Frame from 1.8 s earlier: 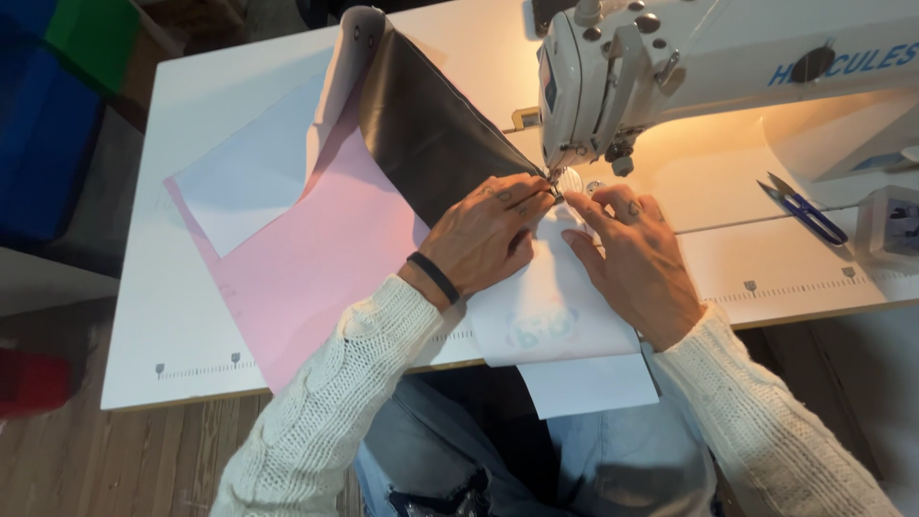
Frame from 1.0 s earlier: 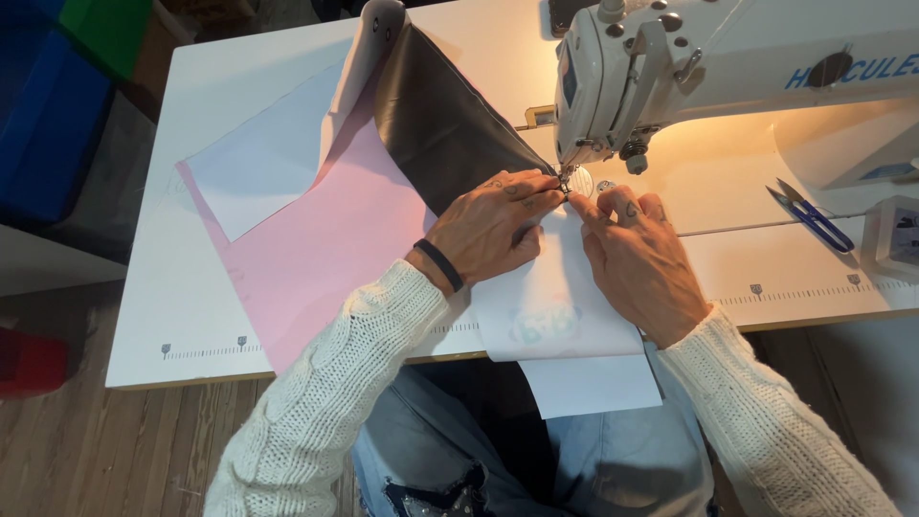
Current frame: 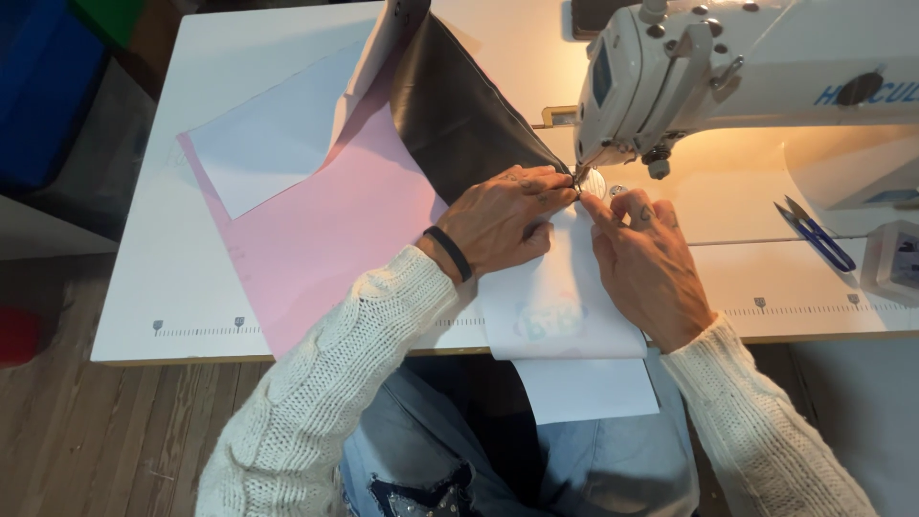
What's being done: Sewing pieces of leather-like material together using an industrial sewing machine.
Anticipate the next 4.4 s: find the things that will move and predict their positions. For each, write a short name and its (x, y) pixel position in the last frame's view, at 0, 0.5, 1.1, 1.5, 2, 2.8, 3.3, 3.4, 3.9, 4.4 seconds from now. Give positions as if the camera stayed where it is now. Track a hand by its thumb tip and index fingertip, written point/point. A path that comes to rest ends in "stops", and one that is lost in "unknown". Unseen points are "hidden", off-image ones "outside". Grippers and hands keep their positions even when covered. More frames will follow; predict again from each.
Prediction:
left hand: (548, 228)/(575, 189) (544, 227)/(571, 188) (544, 224)/(571, 188) (535, 217)/(564, 187) (545, 218)/(575, 187) (536, 222)/(566, 193) (537, 223)/(565, 195) (536, 225)/(565, 196) (534, 223)/(564, 191) (462, 214)/(478, 170)
right hand: (599, 227)/(580, 192) (597, 232)/(576, 198) (595, 230)/(578, 198) (779, 223)/(793, 196) (880, 232)/outside (853, 230)/(871, 208) (849, 227)/(900, 182) (847, 229)/(904, 179) (825, 237)/(882, 193) (637, 394)/(639, 380)

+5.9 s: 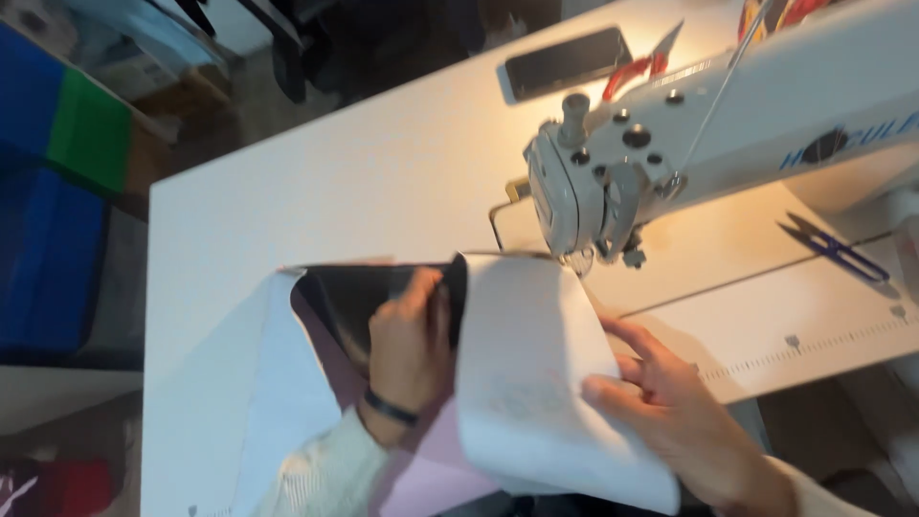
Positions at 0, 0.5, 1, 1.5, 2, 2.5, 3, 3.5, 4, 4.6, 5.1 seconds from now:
left hand: (440, 305)/(450, 287) (455, 296)/(450, 237) (484, 330)/(476, 298) (489, 330)/(484, 298) (480, 327)/(492, 319) (474, 293)/(492, 282) (567, 359)/(565, 288) (552, 351)/(563, 300) (547, 344)/(561, 298) (542, 333)/(561, 289) (538, 307)/(550, 281)
right hand: (597, 396)/(595, 331) (543, 395)/(565, 318) (602, 333)/(575, 304) (577, 323)/(579, 299) (589, 345)/(586, 292) (603, 322)/(585, 284) (602, 327)/(581, 288) (602, 323)/(578, 282) (597, 323)/(573, 280) (602, 317)/(581, 275) (582, 359)/(569, 311)

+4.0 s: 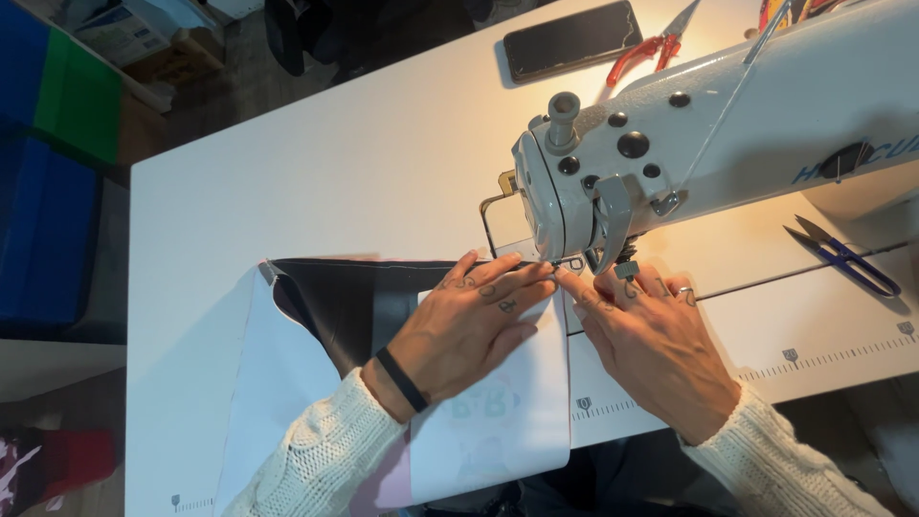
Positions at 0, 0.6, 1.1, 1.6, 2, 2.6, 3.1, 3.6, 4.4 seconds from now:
pink, black and white leather-like panels: (405, 385) (412, 391) (415, 392) (412, 397) (420, 417) (415, 420) (416, 412) (423, 407) (423, 424)
left hand: (531, 332)/(547, 285) (528, 320)/(549, 275) (523, 294)/(537, 267) (527, 289)/(536, 272) (532, 319)/(543, 287) (534, 320)/(547, 284) (520, 307)/(543, 276) stops
right hand: (584, 311)/(562, 265) (590, 304)/(569, 261) (567, 348)/(555, 299) (561, 358)/(555, 308) (574, 381)/(564, 336) (564, 398)/(571, 371) (536, 458)/(537, 388) (547, 463)/(549, 381) (594, 504)/(597, 465)

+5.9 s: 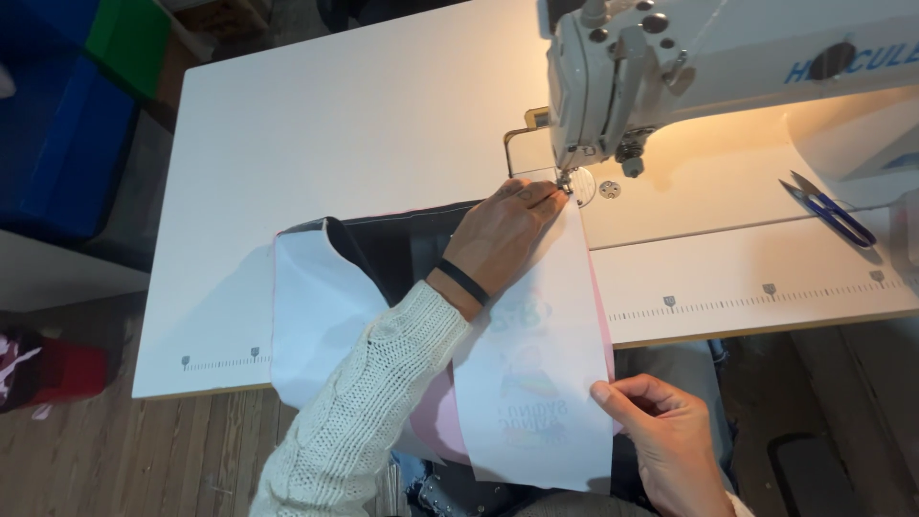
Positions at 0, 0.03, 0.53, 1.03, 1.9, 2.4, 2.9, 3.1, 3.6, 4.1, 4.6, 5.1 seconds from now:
pink, black and white leather-like panels: (438, 327) (437, 328) (430, 324) (436, 318) (435, 317) (439, 315) (445, 314) (446, 313) (446, 312) (442, 314) (443, 311) (442, 305)
right hand: (603, 393)/(600, 398) (603, 394)/(599, 398) (585, 399)/(571, 401) (587, 399)/(576, 395) (586, 404)/(570, 404) unknown

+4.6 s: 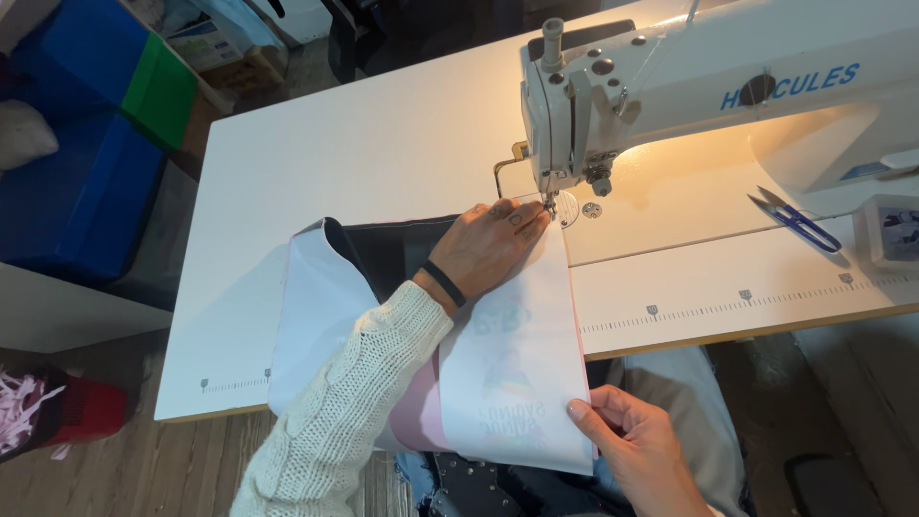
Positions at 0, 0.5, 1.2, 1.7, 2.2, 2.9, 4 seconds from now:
left hand: (525, 232)/(542, 209) (527, 227)/(539, 203) (544, 313)/(541, 257) (533, 267)/(541, 249) (538, 272)/(546, 249) (540, 272)/(551, 242) (524, 237)/(539, 213)
right hand: (579, 412)/(567, 412) (588, 405)/(577, 406) (585, 393)/(570, 401) (595, 408)/(580, 414) (596, 433)/(585, 437) (610, 435)/(597, 434) (611, 407)/(594, 398)

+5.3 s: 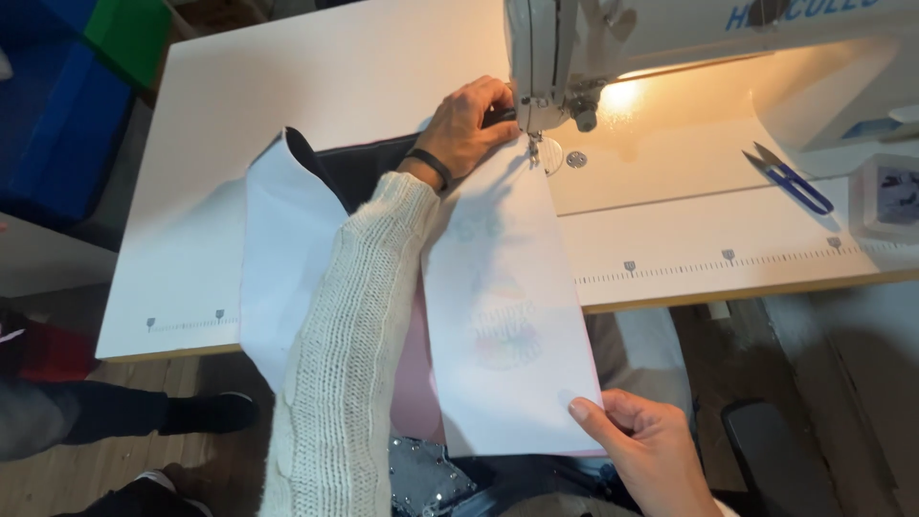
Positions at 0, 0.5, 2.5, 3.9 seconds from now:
pink, black and white leather-like panels: (416, 280) (418, 277) (406, 278) (396, 233)
left hand: (520, 126)/(513, 113) (522, 123)/(515, 110) (517, 100)/(510, 88) (484, 66)/(480, 42)
right hand: (586, 410)/(575, 406) (584, 404)/(571, 403) (585, 374)/(574, 379) (579, 335)/(561, 342)

